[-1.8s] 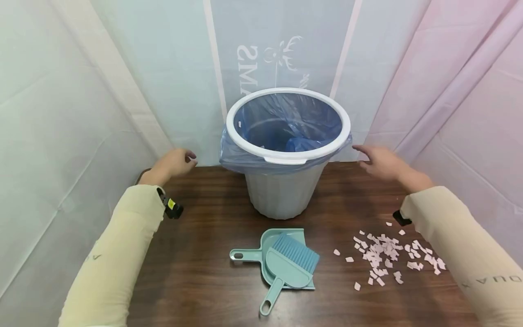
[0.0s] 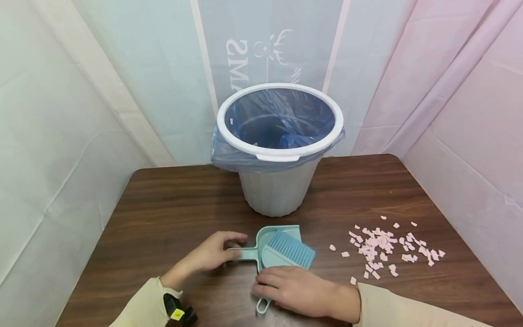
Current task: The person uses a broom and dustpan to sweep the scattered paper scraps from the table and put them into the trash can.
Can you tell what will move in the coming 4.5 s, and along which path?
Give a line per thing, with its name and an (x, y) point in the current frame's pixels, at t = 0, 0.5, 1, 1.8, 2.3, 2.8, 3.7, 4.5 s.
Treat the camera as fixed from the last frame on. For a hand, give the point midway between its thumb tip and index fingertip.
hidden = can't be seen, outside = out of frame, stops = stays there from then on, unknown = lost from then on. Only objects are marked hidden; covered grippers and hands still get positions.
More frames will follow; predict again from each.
teal plastic dustpan: (271, 249) (271, 249) (272, 250) (278, 257) stops
teal hand brush: (284, 259) (284, 259) (285, 258) (292, 242) (299, 232) (307, 228) (349, 245) (359, 274)
left hand: (247, 247) (250, 257) (256, 259) (255, 264) (256, 258) stops
right hand: (263, 297) (266, 301) (270, 294) (291, 245) (306, 226) (313, 217) (360, 229) (365, 256)

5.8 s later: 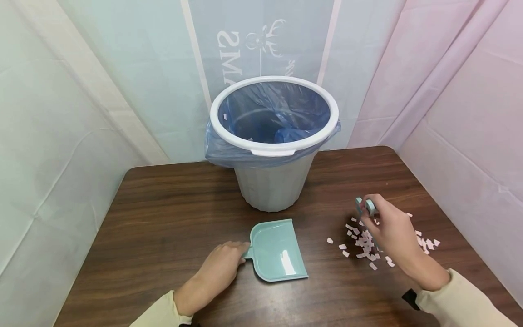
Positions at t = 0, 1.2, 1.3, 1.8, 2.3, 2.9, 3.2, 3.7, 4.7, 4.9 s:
teal hand brush: (366, 209) (335, 235) (333, 234) (337, 212) (336, 219) (332, 227) (341, 227) (349, 259) (341, 218) (351, 222)
pile of pale pink paper scraps: (360, 245) (332, 253) (330, 252) (329, 251) (329, 251) (329, 251) (329, 251) (324, 245) stops
right hand: (372, 209) (341, 219) (341, 217) (351, 205) (347, 206) (340, 218) (351, 219) (357, 243) (358, 206) (361, 206)

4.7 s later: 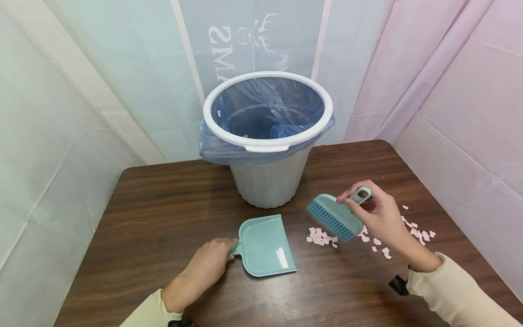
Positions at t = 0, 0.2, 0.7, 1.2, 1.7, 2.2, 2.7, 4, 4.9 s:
teal hand brush: (337, 213) (347, 216) (344, 226) (329, 227) (329, 225) (327, 227) (303, 226) (294, 228) (321, 226)
pile of pale pink paper scraps: (321, 237) (321, 237) (321, 237) (317, 237) (313, 236) (312, 236) (296, 239) (273, 245) (272, 245)
right hand: (353, 200) (357, 201) (346, 216) (331, 217) (333, 207) (328, 212) (302, 218) (299, 210) (329, 206)

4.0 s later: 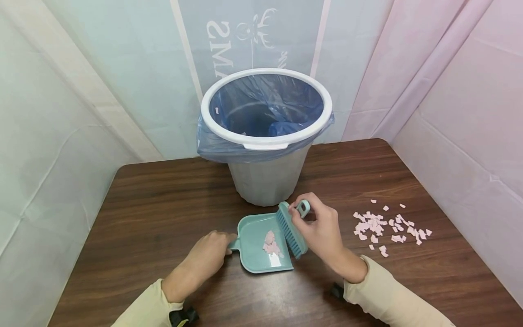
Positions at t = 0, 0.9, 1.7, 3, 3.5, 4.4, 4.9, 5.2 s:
teal plastic dustpan: (259, 243) (258, 244) (258, 243) (196, 221) (160, 196) (132, 151) (143, 116) (168, 99)
teal hand brush: (293, 227) (319, 225) (348, 221) stops
pile of pale pink paper scraps: (270, 243) (270, 244) (270, 244) (212, 221) (177, 193) (153, 148) (165, 115) (191, 100)
left hand: (233, 254) (233, 254) (236, 248) (165, 229) (124, 209) (87, 159) (94, 119) (119, 95)
right hand: (297, 209) (327, 205) (365, 200) (366, 199) unknown

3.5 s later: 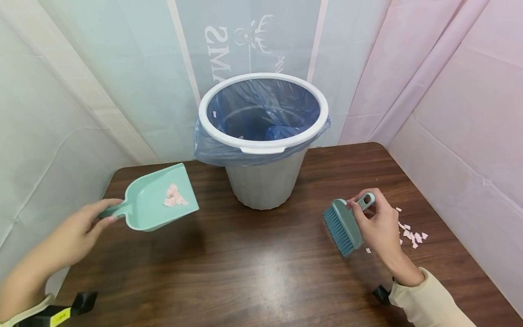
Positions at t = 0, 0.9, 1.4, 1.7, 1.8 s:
teal plastic dustpan: (157, 199) (129, 154) (141, 119) (166, 102) (172, 98)
pile of pale pink paper scraps: (174, 196) (150, 151) (163, 118) (189, 104) (195, 99)
left hand: (121, 212) (84, 162) (92, 122) (117, 98) (124, 94)

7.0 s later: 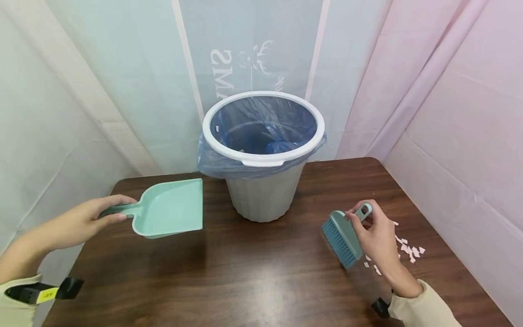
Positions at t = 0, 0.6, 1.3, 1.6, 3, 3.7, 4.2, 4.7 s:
teal plastic dustpan: (165, 208) (189, 238) (213, 265) (219, 266) (237, 270) (248, 269) stops
teal hand brush: (345, 236) (345, 236) (345, 235) (345, 235) (345, 235) (344, 235) (353, 231) (380, 224)
left hand: (132, 212) (162, 240) (188, 267) (195, 270) (212, 274) (223, 272) stops
right hand: (359, 215) (359, 214) (359, 214) (360, 214) (359, 214) (358, 213) (372, 208) (405, 200)

